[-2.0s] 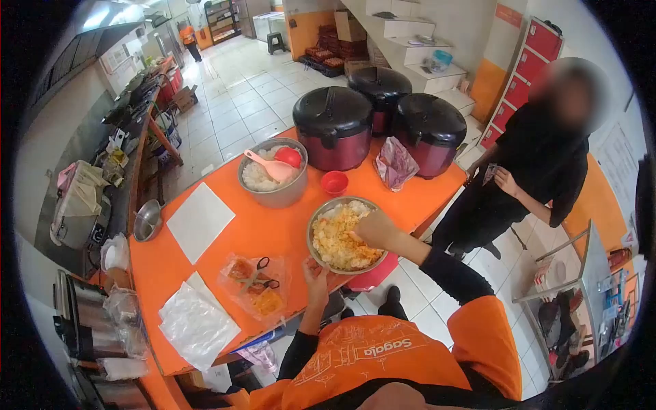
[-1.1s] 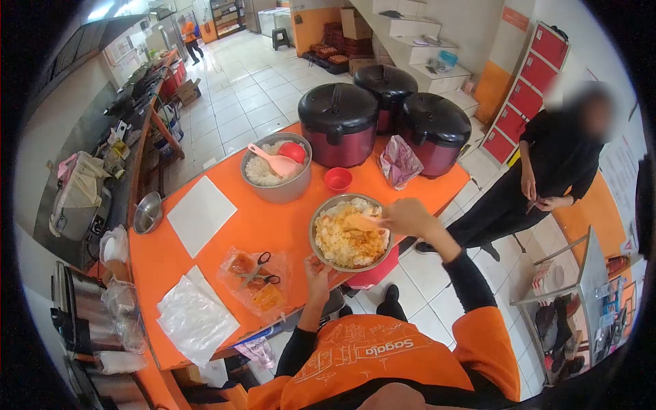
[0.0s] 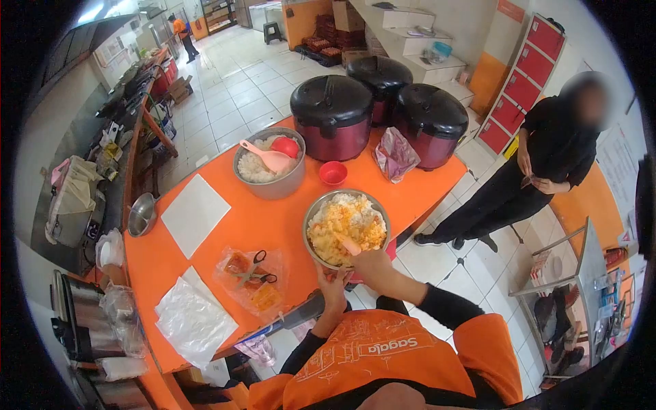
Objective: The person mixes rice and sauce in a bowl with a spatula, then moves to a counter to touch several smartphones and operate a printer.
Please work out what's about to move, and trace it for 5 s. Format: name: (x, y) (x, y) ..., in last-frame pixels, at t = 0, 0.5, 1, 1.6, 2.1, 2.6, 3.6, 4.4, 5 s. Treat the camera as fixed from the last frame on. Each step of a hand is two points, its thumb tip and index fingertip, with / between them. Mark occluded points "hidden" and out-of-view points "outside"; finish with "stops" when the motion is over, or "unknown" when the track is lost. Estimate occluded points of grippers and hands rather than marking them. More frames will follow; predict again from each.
metal bowl of seasoned rice: (346, 230) (345, 229) (346, 229) (347, 230) (340, 229) (335, 225) (333, 225) (348, 232) (348, 232)
sauce-stained pink rice spatula: (347, 244) (363, 192) (346, 209) (353, 232) (347, 214) (323, 211) (342, 217) (354, 235) (349, 221)
left hand: (344, 267)/(317, 254) (342, 268)/(319, 255) (342, 270)/(325, 256) (342, 270)/(322, 255) (316, 261)/(300, 241) (325, 268)/(316, 258) (318, 264)/(309, 254) (299, 244)/(305, 229) (313, 257)/(306, 249)
right hand: (358, 266)/(353, 254) (377, 190)/(393, 186) (353, 211)/(357, 206) (371, 255)/(371, 256) (362, 217)/(368, 209) (339, 202)/(339, 196) (357, 221)/(352, 217) (354, 265)/(355, 265) (363, 224)/(370, 218)

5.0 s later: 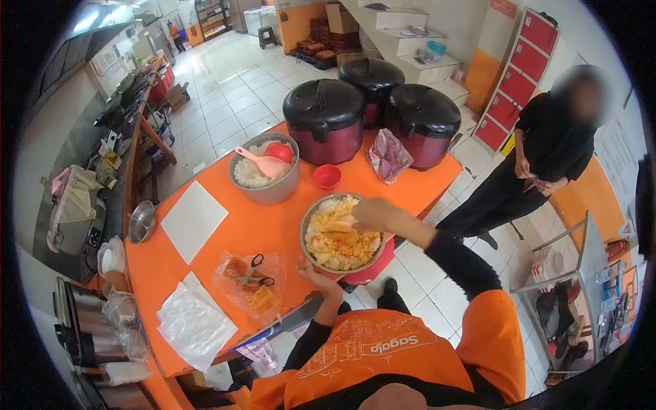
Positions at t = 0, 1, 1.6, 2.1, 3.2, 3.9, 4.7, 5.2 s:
sauce-stained pink rice spatula: (341, 223) (344, 230) (386, 226) (350, 226) (350, 218) (342, 236) (363, 242) (361, 232)
left hand: (309, 260)/(302, 252) (292, 249)/(303, 233) (289, 226)/(298, 219) (288, 234)/(302, 222) (294, 221)/(305, 222) (297, 220)/(305, 227) (296, 220)/(306, 233) (298, 219)/(298, 237)
right hand: (356, 226)/(363, 219) (343, 255)/(344, 255) (397, 230)/(404, 233) (351, 248)/(353, 247) (360, 223)/(370, 222) (353, 257)/(352, 256) (382, 233)/(388, 233) (367, 220)/(376, 217)

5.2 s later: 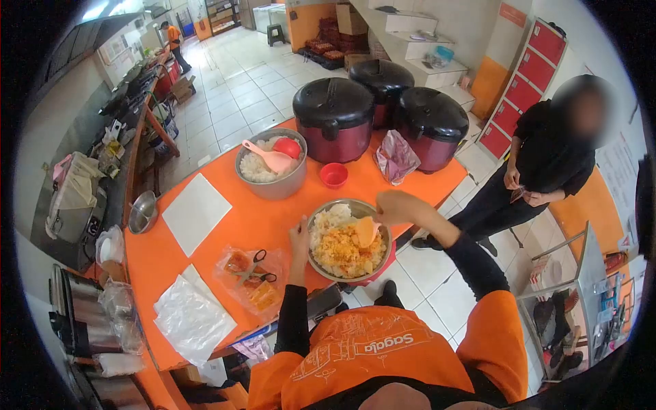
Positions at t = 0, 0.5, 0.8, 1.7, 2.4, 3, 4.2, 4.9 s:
sauce-stained pink rice spatula: (368, 231) (362, 233) (346, 231) (340, 243) (339, 231) (333, 215) (347, 234) (356, 239)
left hand: (304, 215)/(303, 233) (304, 215)/(306, 232) (301, 221)/(302, 238) (297, 254)/(309, 247) (295, 253)/(308, 243) (292, 257)/(306, 248) (300, 249)/(309, 244) (286, 215)/(282, 198)
right hand: (375, 218)/(384, 217) (378, 229)/(385, 229) (349, 221)/(351, 215) (347, 269)/(349, 267) (349, 251)/(349, 248) (347, 223)/(351, 222) (357, 229)/(367, 221) (387, 234)/(397, 228)

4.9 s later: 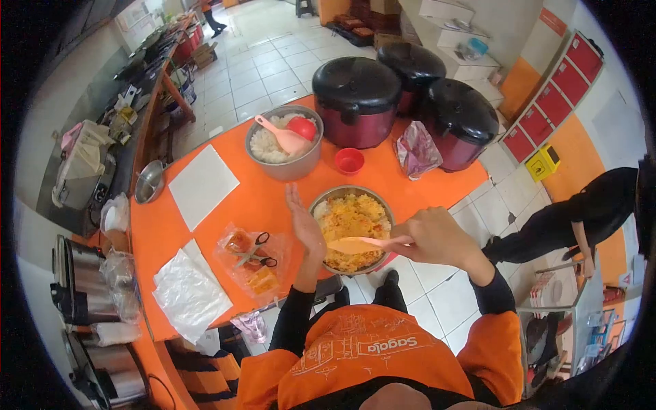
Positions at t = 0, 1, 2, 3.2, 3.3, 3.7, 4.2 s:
sauce-stained pink rice spatula: (361, 245) (378, 219) (341, 216) (351, 229) (351, 230) (379, 205) (355, 220)
left hand: (291, 206)/(289, 185) (302, 207)/(291, 187) (314, 322)/(321, 319) (328, 262)/(332, 261) (329, 262)/(332, 260) (329, 261)/(326, 252) (331, 261)/(329, 253)
right hand: (395, 246)/(407, 239) (397, 221)/(408, 218) (353, 217)/(357, 212) (347, 252)/(350, 251) (349, 255)/(350, 253) (394, 207)/(399, 205) (369, 243)/(371, 242)

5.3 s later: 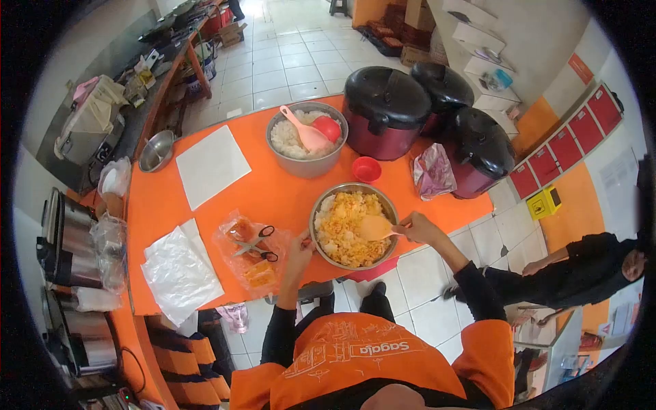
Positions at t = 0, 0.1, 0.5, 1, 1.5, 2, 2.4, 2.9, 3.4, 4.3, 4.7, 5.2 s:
sauce-stained pink rice spatula: (379, 228) (380, 227) (341, 216) (378, 226) (371, 213) (367, 218) (377, 215) (360, 228) (395, 213) (369, 227) (382, 204) (377, 224)
left hand: (318, 240)/(319, 228) (319, 239)/(319, 228) (318, 240)/(318, 228) (318, 240)/(319, 229) (317, 240)/(319, 229) (320, 245)/(319, 232) (333, 264)/(323, 245) (334, 265)/(327, 245) (333, 263)/(325, 246) (323, 255)/(319, 233) (304, 231)/(290, 215) (356, 269)/(359, 260)
right hand: (393, 228)/(398, 235) (394, 223)/(400, 230) (360, 209)/(371, 208) (394, 223)/(403, 231) (384, 211)/(392, 220) (372, 216)/(380, 216) (395, 215)/(401, 212) (362, 254)/(363, 251) (408, 213)/(418, 213) (378, 229)/(381, 227) (400, 208)/(406, 207) (394, 243)/(393, 237)

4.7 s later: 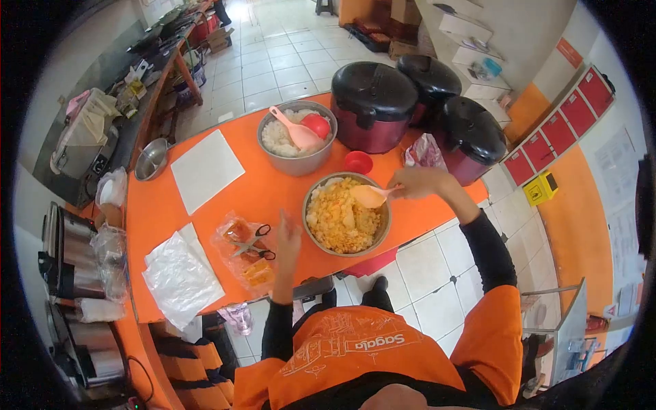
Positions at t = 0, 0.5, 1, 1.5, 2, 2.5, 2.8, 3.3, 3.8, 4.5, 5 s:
sauce-stained pink rice spatula: (373, 195) (371, 216) (357, 222) (345, 205) (379, 192) (350, 206) (350, 219) (361, 199) (358, 216) (358, 204) (361, 225)
left hand: (300, 228)/(285, 213) (353, 262)/(355, 253) (315, 247)/(315, 236) (334, 250)/(318, 242) (325, 253)/(308, 236) (326, 252)/(318, 237) (326, 251)/(316, 237) (324, 252)/(313, 237) (325, 251)/(317, 237) (318, 246)/(310, 227) (317, 245)/(308, 226)
right hand: (391, 198)/(397, 197) (389, 234)/(387, 228) (375, 224)/(373, 219) (359, 215)/(341, 203) (395, 194)/(406, 190) (367, 224)/(363, 218) (371, 238)/(368, 234) (374, 200)/(385, 200) (378, 232)/(379, 232) (377, 205)/(376, 205) (375, 225)/(378, 224)

